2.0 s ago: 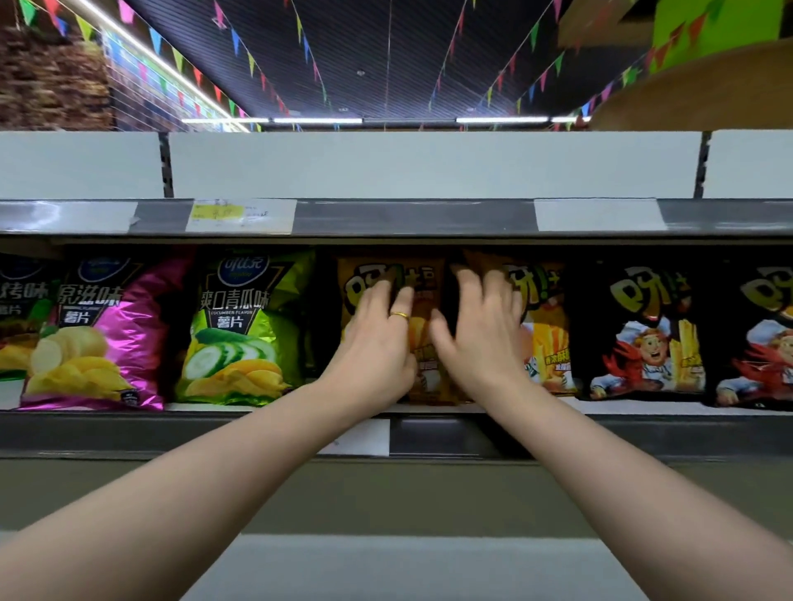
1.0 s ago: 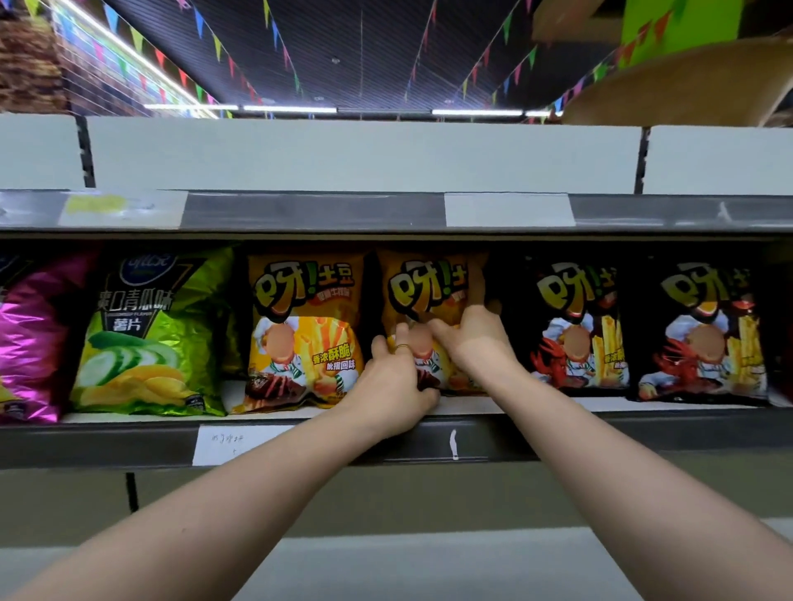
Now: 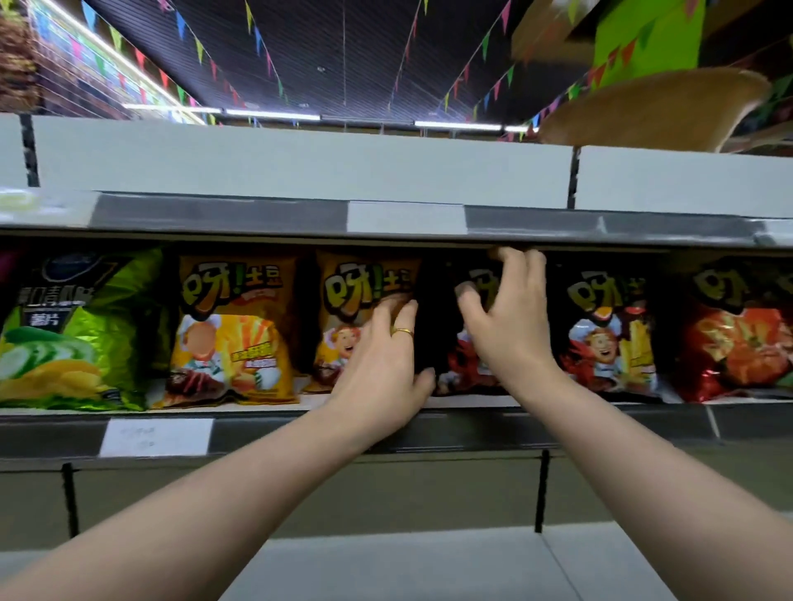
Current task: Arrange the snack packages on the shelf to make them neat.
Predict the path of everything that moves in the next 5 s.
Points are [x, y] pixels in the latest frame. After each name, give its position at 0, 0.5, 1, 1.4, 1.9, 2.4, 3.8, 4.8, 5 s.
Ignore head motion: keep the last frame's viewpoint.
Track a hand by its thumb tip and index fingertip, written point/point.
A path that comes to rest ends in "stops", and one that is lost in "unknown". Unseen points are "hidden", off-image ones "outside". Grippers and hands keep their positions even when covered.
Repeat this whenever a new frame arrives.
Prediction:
black potato snack bag: [481, 325] [469, 324] [463, 325] [477, 326] stops
black potato snack bag: [607, 328] [607, 328] [607, 328] [607, 328] [602, 324] [590, 325] [576, 329] stops
red and gold kimchi snack bag: [734, 328] [734, 328] [734, 328] [734, 328] [734, 328] [734, 328] [722, 321] [715, 324] [738, 324]
left hand: [433, 363]/[414, 288] [493, 384]/[465, 303] [489, 377]/[461, 310] [493, 365]/[462, 295] [618, 367]/[577, 298] [607, 366]/[583, 302] [768, 383]/[714, 310] [729, 366]/[688, 303] [753, 358]/[744, 288]
right hand: [466, 288]/[493, 256] [468, 338]/[491, 310] [468, 334]/[490, 317] [498, 318]/[514, 281] [599, 314]/[623, 276] [595, 332]/[604, 296] [734, 327]/[769, 288] [733, 304]/[728, 323] outside/[786, 277]

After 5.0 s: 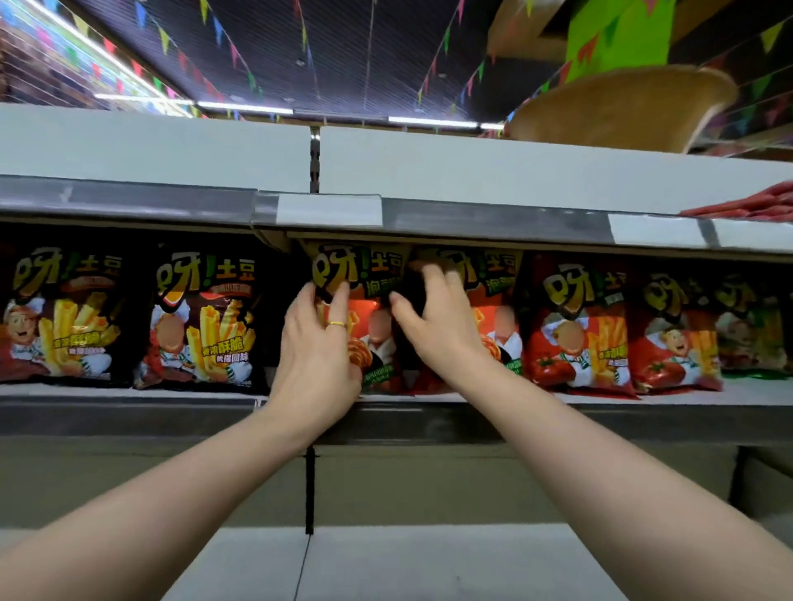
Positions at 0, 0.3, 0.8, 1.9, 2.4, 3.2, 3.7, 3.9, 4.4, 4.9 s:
red tomato snack bag: [675, 330] [675, 330] [675, 330] [675, 330] [675, 330] [674, 329] [655, 328] [650, 330] [651, 332] [668, 326]
left hand: [349, 354]/[339, 276] [412, 348]/[400, 282] [398, 342]/[378, 303] [513, 363]/[504, 287] [607, 375]/[577, 305] [630, 351]/[604, 291] [628, 356]/[589, 301] [622, 357]/[589, 302] [634, 356]/[604, 296] [728, 367]/[727, 294]
right hand: [390, 288]/[412, 266] [421, 336]/[438, 295] [438, 329]/[449, 293] [550, 297]/[571, 296] [570, 318]/[582, 328] [653, 319]/[659, 308] [642, 320]/[648, 326] [627, 338]/[623, 294] [630, 331]/[629, 294] [726, 308]/[732, 284]

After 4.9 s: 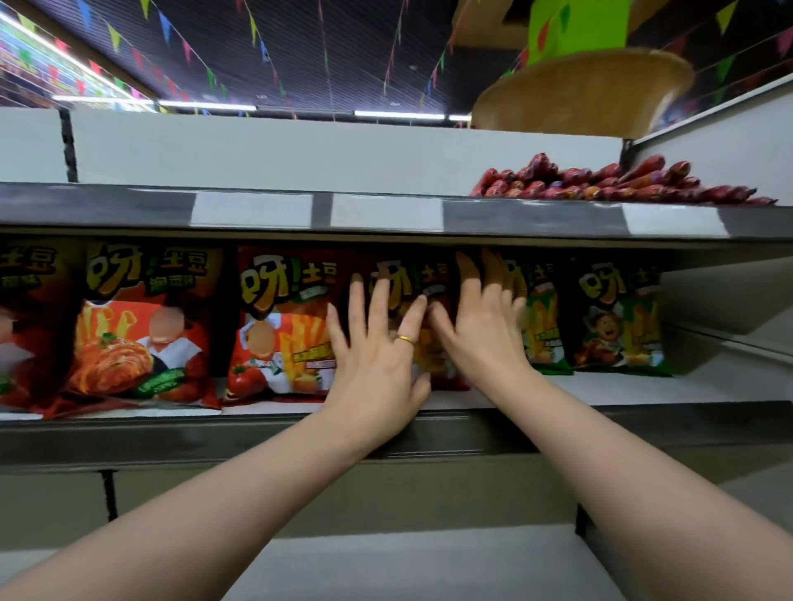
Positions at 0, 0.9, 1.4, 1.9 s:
green potato snack bag: [530, 312] [504, 314] [494, 318] [486, 316]
green potato snack bag: [619, 316] [615, 311] [601, 316] [602, 316]
left hand: [428, 366]/[423, 282] [560, 339]/[530, 297] [550, 322]/[522, 264] [552, 322]/[523, 266]
right hand: [434, 299]/[463, 271] [571, 306]/[590, 261] [580, 313]/[597, 263] [565, 311]/[593, 261]

